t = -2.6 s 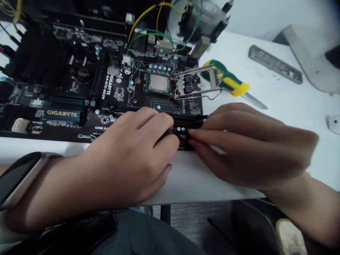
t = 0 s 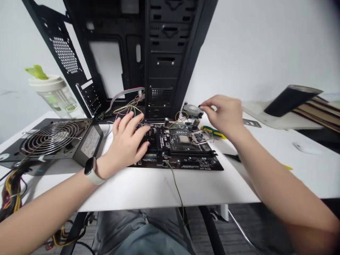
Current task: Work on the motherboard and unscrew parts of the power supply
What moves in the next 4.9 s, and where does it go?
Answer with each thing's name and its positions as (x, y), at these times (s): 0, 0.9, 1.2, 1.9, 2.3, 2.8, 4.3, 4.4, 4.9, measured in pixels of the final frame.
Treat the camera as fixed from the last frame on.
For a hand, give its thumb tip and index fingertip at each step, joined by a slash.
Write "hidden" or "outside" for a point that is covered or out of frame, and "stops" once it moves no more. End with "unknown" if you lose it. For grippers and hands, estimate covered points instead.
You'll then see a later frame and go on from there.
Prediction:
left hand: (145, 140)/(147, 128) (110, 123)/(114, 127) (124, 133)/(119, 130) (125, 129)/(123, 133) (119, 128)/(121, 133) (123, 146)/(117, 154) (112, 144)/(114, 139) (110, 145)/(113, 138) (118, 147)/(118, 148)
right hand: (203, 102)/(201, 105) (201, 108)/(197, 116) (199, 113)/(205, 124) (195, 125)/(196, 128) (195, 126)/(196, 128) (193, 129)/(196, 132) stops

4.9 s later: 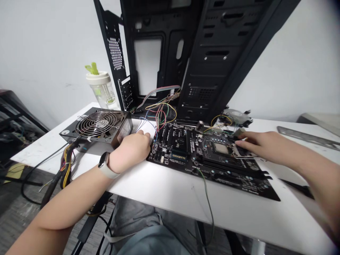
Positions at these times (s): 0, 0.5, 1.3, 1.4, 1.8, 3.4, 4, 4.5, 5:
green and yellow screwdriver: (276, 143) (276, 143) (276, 143) (276, 143) (276, 143) (276, 143) (276, 143) (300, 149) outside
power supply with fan grille: (98, 128) (98, 128) (98, 128) (98, 128) (98, 128) (98, 128) (98, 128) (106, 134) (116, 141)
left hand: (147, 141)/(146, 143) (148, 141)/(148, 141) (151, 141)/(153, 125) (152, 141)/(154, 125) (153, 139)/(157, 124) (157, 143)/(160, 136) unknown
right hand: (234, 140)/(237, 143) (242, 133)/(243, 136) (240, 130)/(238, 137) (242, 129)/(239, 137) (246, 129)/(245, 136) (285, 133)/(289, 138) (276, 150)/(276, 146) (281, 144)/(285, 138) (308, 113)/outside

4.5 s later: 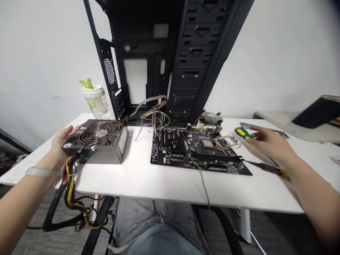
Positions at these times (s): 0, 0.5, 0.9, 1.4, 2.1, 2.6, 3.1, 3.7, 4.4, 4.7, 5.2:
green and yellow screwdriver: (248, 137) (265, 110) (210, 71) (142, 49) (141, 72) (141, 85) (137, 93) stops
power supply with fan grille: (107, 142) (117, 147) (126, 152) (145, 154) (154, 153) stops
right hand: (244, 136)/(245, 132) (253, 113)/(268, 94) (202, 80)/(207, 50) (133, 57)/(139, 22) unknown

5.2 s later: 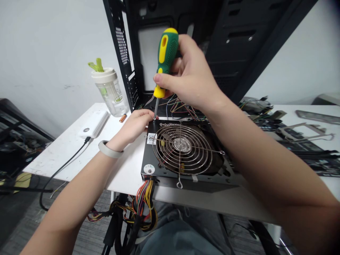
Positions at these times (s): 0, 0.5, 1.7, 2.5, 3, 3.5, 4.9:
green and yellow screwdriver: (164, 67) (169, 70) (157, 70) (148, 70) (159, 68) stops
left hand: (152, 119)/(156, 121) (152, 120)/(156, 121) (163, 115)/(153, 113) (168, 114)/(158, 116) (165, 114)/(156, 117) (167, 114)/(153, 117) (167, 112)/(151, 113)
right hand: (151, 81)/(164, 54) (155, 81)/(171, 61) (147, 90)/(154, 72) (145, 94)/(146, 72) (147, 91)/(146, 74) (145, 96)/(144, 82) (146, 96)/(148, 86)

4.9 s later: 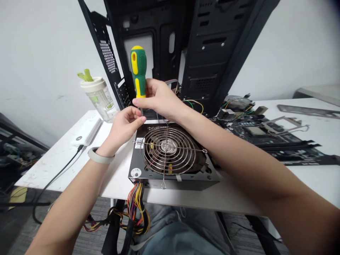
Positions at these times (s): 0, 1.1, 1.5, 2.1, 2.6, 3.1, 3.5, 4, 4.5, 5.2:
green and yellow screwdriver: (140, 78) (142, 79) (135, 81) (138, 79) (135, 81) (136, 79) (134, 79) (133, 79) (134, 80) (131, 80)
left hand: (151, 117)/(139, 119) (153, 118)/(139, 122) (149, 116)/(144, 122) (152, 117)/(139, 123) (146, 118)/(147, 122) (150, 120)/(138, 123) (146, 119)/(147, 122) (153, 120)/(143, 123) (149, 120)/(149, 123) (151, 118)/(136, 125)
right hand: (132, 103)/(133, 93) (125, 104)/(133, 98) (140, 101)/(129, 88) (132, 107)/(135, 94) (135, 98)/(130, 90) (132, 108)/(136, 94) (131, 97)/(132, 92) (132, 105)/(131, 92) (132, 98)/(131, 89) (128, 108)/(134, 98)

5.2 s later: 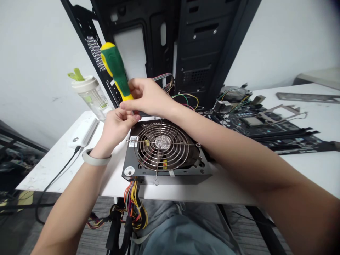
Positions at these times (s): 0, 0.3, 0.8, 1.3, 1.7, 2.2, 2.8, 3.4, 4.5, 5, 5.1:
green and yellow screwdriver: (119, 76) (108, 82) (132, 74) (126, 74) (125, 74) (128, 73) (126, 74) (126, 74) (131, 74) (153, 49) (143, 45)
left hand: (144, 115)/(130, 123) (142, 116)/(138, 120) (140, 115)/(144, 120) (147, 116)/(140, 119) (143, 117)/(131, 122) (143, 117)/(131, 123) (143, 114)/(132, 121) (140, 115)/(131, 122) (142, 114)/(138, 120) (120, 100)/(133, 108) (122, 102)/(130, 109)
right hand: (120, 106)/(124, 95) (118, 95)/(121, 90) (125, 94)/(121, 80) (124, 100)/(123, 89) (125, 105)/(125, 91) (125, 104)/(128, 95) (124, 102)/(122, 89) (131, 108)/(123, 93) (125, 104)/(128, 90) (129, 68)/(141, 57) (125, 45)/(135, 39)

